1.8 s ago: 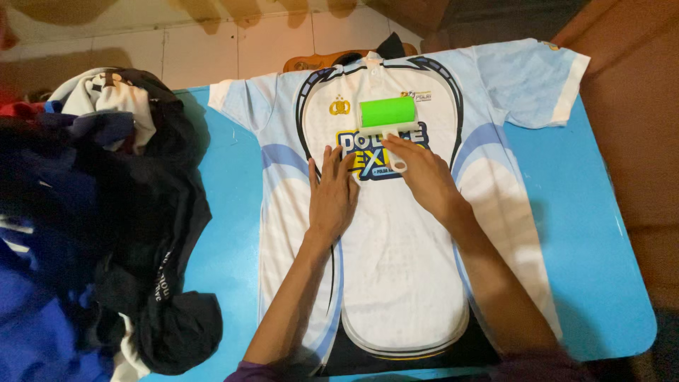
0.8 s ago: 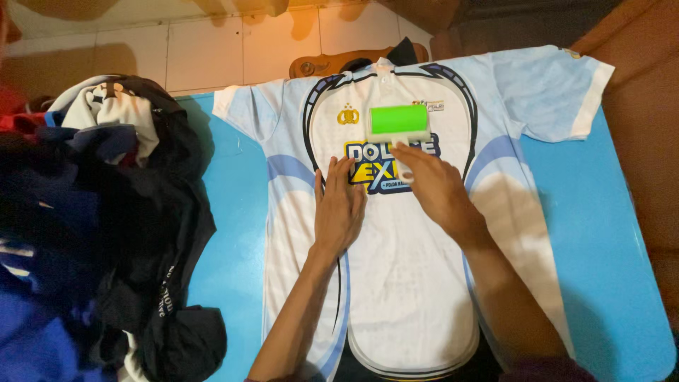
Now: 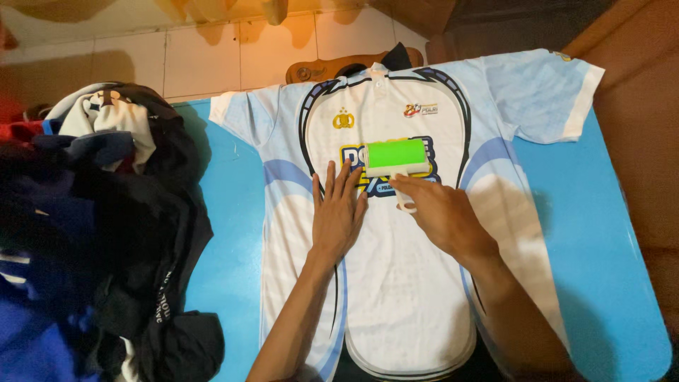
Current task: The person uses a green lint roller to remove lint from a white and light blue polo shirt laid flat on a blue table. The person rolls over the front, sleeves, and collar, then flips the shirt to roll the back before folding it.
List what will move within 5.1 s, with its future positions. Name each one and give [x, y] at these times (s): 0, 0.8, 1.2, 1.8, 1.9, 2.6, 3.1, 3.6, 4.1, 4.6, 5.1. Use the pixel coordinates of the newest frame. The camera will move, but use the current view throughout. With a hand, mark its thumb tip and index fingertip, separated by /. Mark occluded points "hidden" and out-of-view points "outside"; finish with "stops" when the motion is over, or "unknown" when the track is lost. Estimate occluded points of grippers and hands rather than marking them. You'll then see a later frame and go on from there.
green lint roller: [397, 160] [394, 160] [393, 133] [390, 117] [391, 131] [392, 134] [400, 195] [397, 170] [393, 142] [392, 149] [401, 199]
right hand: [414, 206]/[394, 181] [412, 209]/[391, 183] [405, 185]/[385, 157] [406, 174]/[384, 143] [411, 187]/[388, 154] [414, 183]/[389, 156] [423, 248]/[399, 220] [421, 219]/[395, 192] [416, 189]/[392, 164] [413, 201]/[391, 172] [432, 257]/[399, 224]

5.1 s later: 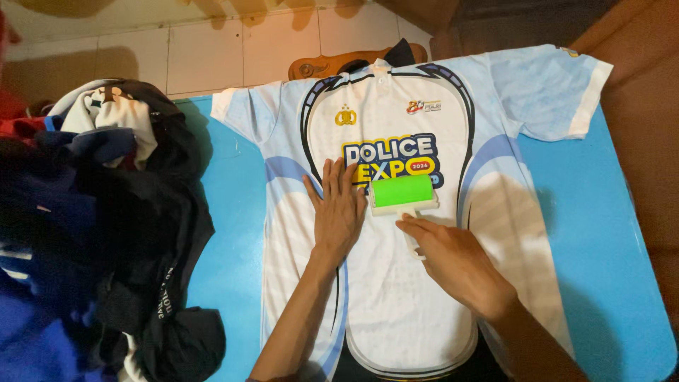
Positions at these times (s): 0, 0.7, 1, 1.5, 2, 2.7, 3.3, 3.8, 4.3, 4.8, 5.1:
green lint roller: [403, 197] [405, 200] [403, 195] [388, 121] [394, 178] [400, 197] [381, 131] [388, 178] [411, 264] [429, 309] [432, 357]
left hand: [360, 192]/[351, 165] [354, 189]/[351, 163] [355, 190]/[351, 163] [355, 190]/[351, 164] [356, 191]/[348, 165] [360, 189]/[348, 161] [360, 190]/[348, 159] [353, 187]/[347, 160] [378, 216]/[390, 189] [385, 238]/[392, 217] [388, 245]/[394, 220]
right hand: [434, 255]/[401, 222] [437, 262]/[403, 224] [434, 249]/[402, 218] [412, 163]/[388, 139] [426, 224]/[397, 197] [428, 252]/[400, 218] [396, 183]/[379, 154] [414, 230]/[388, 200] [434, 315]/[410, 280] [454, 352]/[427, 320] outside/[439, 368]

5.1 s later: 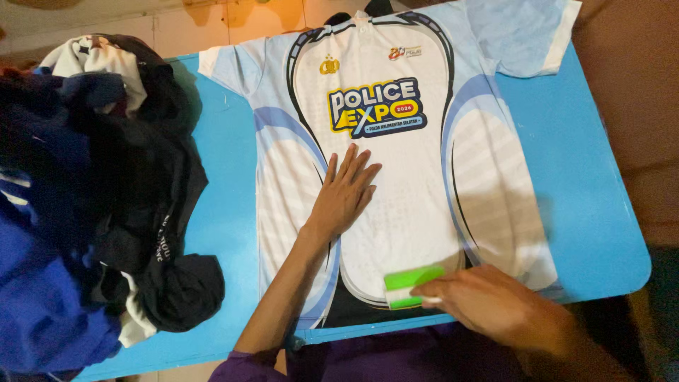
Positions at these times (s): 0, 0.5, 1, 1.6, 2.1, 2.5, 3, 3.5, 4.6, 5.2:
green lint roller: [414, 285] [437, 120] [457, 111] [425, 99] [352, 56] [350, 34] [351, 26] [344, 13] [348, 27] [349, 32]
left hand: [372, 190]/[377, 165] [357, 170]/[355, 141] [364, 153]/[360, 124] [350, 153]/[340, 125] [316, 64]/[304, 36] [306, 64]/[295, 39] [324, 65]/[316, 41] [320, 63]/[311, 37] stops
right hand: [438, 305]/[420, 296] [456, 177]/[434, 145] [472, 175]/[451, 145] [435, 129]/[441, 122] [349, 82]/[356, 72] [344, 58]/[352, 49] [348, 55]/[355, 47] [344, 49]/[352, 43] [358, 67]/[356, 47] [359, 77]/[355, 54]

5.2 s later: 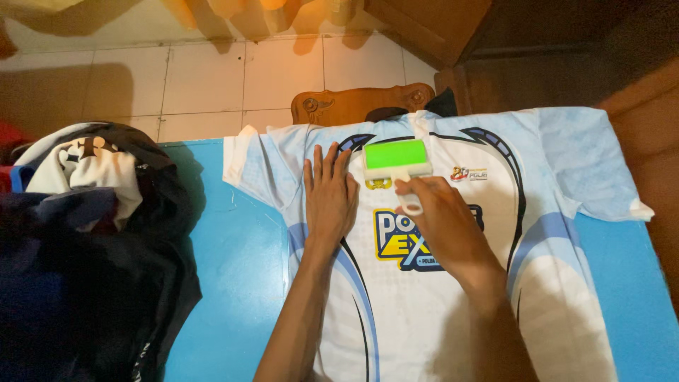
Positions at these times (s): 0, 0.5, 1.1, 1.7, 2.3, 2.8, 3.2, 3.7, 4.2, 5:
green lint roller: [397, 161] [400, 195] [397, 183] [393, 186] [409, 288] [404, 253] [404, 251] [409, 301] [409, 230] [411, 257]
left hand: [350, 176]/[346, 150] [349, 176]/[345, 150] [349, 175]/[343, 149] [346, 180]/[347, 158] [351, 219]/[351, 193] [353, 252]/[350, 225] stops
right hand: [405, 211]/[401, 185] [417, 233]/[411, 214] [406, 230]/[406, 212] [401, 230]/[398, 209] [426, 329]/[416, 318] [412, 305]/[408, 284] [400, 310]/[404, 284] [412, 352]/[418, 328] [411, 288]/[416, 260] [424, 306]/[425, 286]

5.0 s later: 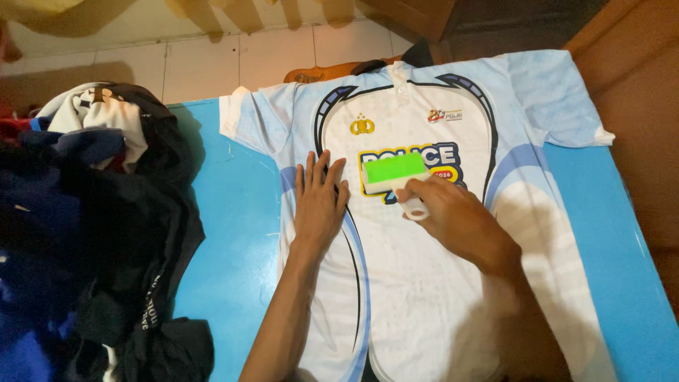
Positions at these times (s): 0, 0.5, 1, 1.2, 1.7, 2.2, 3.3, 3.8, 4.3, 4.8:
green lint roller: [396, 174] [397, 194] [391, 152] [390, 137] [378, 72] [384, 121] [403, 247] [393, 229] [395, 201] [395, 201]
white and light blue polo shirt: [418, 226] [418, 226] [418, 226] [418, 226] [418, 226] [418, 226] [418, 226] [418, 226] [423, 210] [424, 185]
left hand: [344, 182]/[341, 160] [344, 182]/[341, 158] [344, 179]/[343, 154] [345, 177]/[345, 152] [345, 177]/[346, 151] [345, 176]/[343, 150] [348, 217]/[340, 188] [336, 213]/[333, 189] [344, 193]/[337, 164] [337, 146]/[330, 122]
right hand: [409, 217]/[408, 199] [405, 237]/[405, 218] [410, 204]/[399, 190] [414, 191]/[392, 168] [397, 129]/[376, 99] [411, 184]/[384, 149] [433, 302]/[406, 275] [414, 303]/[392, 283] [463, 184]/[470, 154] [471, 143]/[488, 113]

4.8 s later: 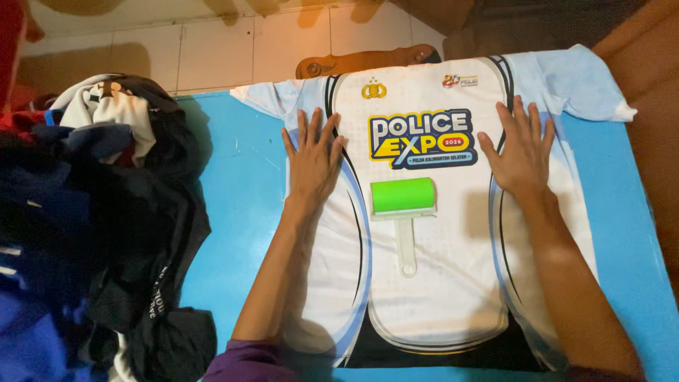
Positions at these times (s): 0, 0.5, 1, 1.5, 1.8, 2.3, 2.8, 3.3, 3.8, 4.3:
green lint roller: [403, 203] [403, 203] [403, 203] [403, 203] [402, 207] [401, 206] [391, 176] [389, 167] [388, 160] [392, 193]
left hand: [342, 142]/[335, 117] [357, 247]/[348, 208] [336, 251]/[329, 218] [372, 216]/[376, 179] [370, 209]/[371, 180] [370, 209]/[374, 182] [363, 207]/[355, 176] stops
right hand: [481, 137]/[500, 105] [460, 221]/[472, 185] [485, 240]/[504, 210] [399, 265]/[405, 224] [402, 263]/[408, 230] [395, 251]/[400, 228] [391, 220]/[392, 199] [407, 215]/[392, 184] [402, 198]/[390, 173] [398, 214]/[395, 202]

